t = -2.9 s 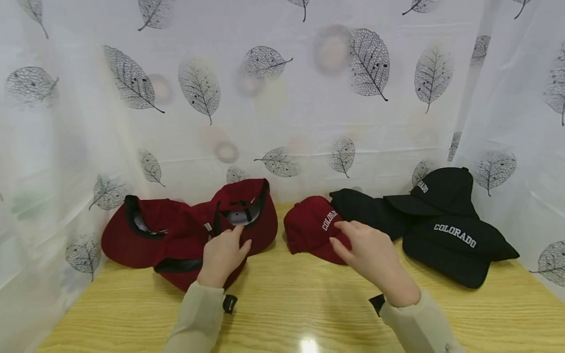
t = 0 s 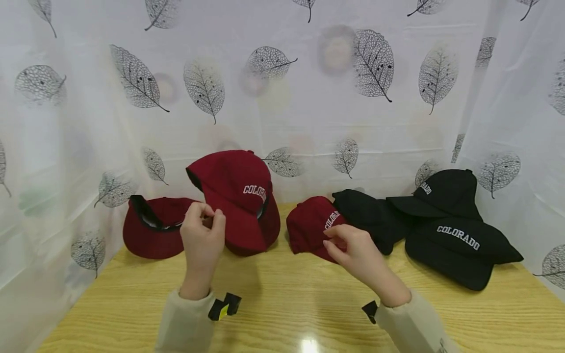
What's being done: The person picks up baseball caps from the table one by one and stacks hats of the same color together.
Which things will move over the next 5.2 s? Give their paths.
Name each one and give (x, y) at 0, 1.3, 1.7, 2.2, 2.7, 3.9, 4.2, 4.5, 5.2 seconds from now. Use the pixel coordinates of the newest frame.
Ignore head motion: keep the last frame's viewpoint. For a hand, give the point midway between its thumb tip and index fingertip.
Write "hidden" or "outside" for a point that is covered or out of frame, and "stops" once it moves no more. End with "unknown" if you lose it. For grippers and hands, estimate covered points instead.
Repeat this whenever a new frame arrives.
red Colorado baseball cap: (234, 196) (288, 204) (274, 224) (241, 249) (229, 265) (228, 276) stops
left hand: (214, 215) (245, 216) (234, 236) (203, 255) (192, 271) (181, 298) (183, 291) (189, 276) (225, 249)
right hand: (324, 242) (324, 228) (314, 240) (297, 264) stops

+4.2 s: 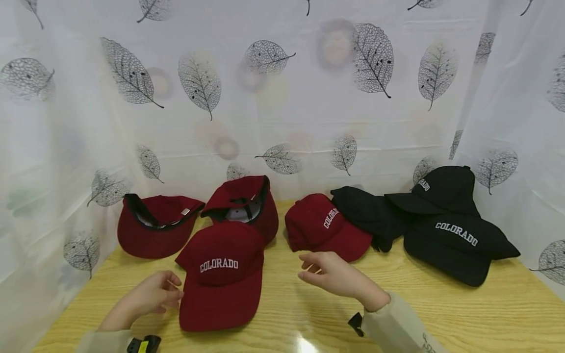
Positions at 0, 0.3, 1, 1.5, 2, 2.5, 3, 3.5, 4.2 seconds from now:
red Colorado baseball cap: (243, 205) (243, 205) (243, 205) (243, 205) (243, 205) (242, 200) (241, 200) (233, 194) (233, 174)
left hand: (180, 291) (187, 276) (223, 248) (243, 242) (262, 227) (287, 223) (275, 225) (256, 214) (240, 200)

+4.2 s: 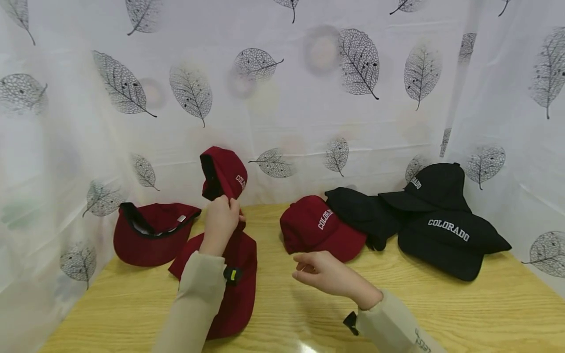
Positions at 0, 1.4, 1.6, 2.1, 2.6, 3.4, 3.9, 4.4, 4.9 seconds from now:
red Colorado baseball cap: (225, 179) (243, 199) (244, 199) (258, 209) (255, 206) (253, 215) (241, 230) (234, 239) (223, 251)
left hand: (234, 205) (212, 234) (215, 237) (224, 245) (223, 243) (224, 246) (195, 227) (190, 231) (185, 235)
right hand: (292, 269) (290, 225) (289, 225) (285, 230) (285, 232) (286, 230) (277, 243) (270, 246) (267, 257)

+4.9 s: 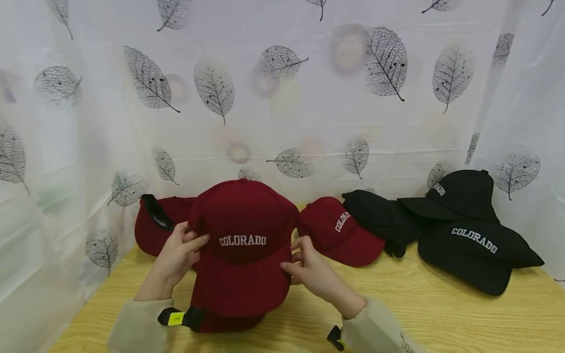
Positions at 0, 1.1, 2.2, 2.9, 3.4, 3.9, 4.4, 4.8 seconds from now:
red Colorado baseball cap: (243, 247) (230, 260) (231, 272) (246, 263) stops
left hand: (204, 229) (191, 249) (197, 275) (212, 271) stops
right hand: (285, 256) (260, 282) (258, 298) (271, 277) (271, 283) (271, 285) (269, 292) (270, 292)

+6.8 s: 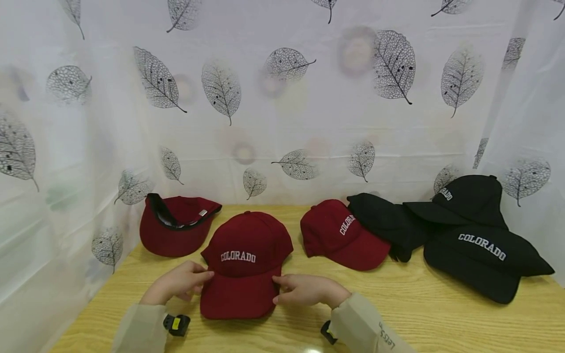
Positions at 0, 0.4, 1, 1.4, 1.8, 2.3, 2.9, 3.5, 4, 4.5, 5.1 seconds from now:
red Colorado baseball cap: (343, 234) (343, 234) (343, 234) (343, 234) (343, 234) (343, 234) (343, 234) (341, 234) (337, 231) (335, 223) (321, 223)
left hand: (210, 280) (209, 280) (206, 279) (208, 280) (209, 279) (209, 279) (209, 280) (209, 279) (210, 280) (211, 270) (237, 239)
right hand: (272, 291) (272, 292) (273, 292) (278, 283) (312, 256) (365, 243) (383, 250) (378, 254) (376, 245) (377, 232) (368, 227)

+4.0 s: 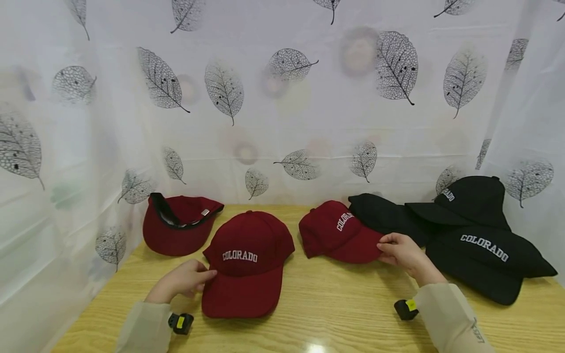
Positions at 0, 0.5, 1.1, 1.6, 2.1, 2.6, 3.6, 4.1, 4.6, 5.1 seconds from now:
red Colorado baseball cap: (339, 231) (337, 222) (323, 222) (312, 198) (298, 199) (287, 196) (278, 230) (250, 245) (242, 248) (245, 252)
left hand: (212, 279) (214, 269) (240, 238) (263, 213) (277, 217) (269, 219) (241, 217) (214, 231) (207, 237) (210, 241)
right hand: (378, 246) (379, 232) (370, 228) (364, 222) (346, 230) (335, 238) (325, 243) (312, 257) (309, 261) (307, 264)

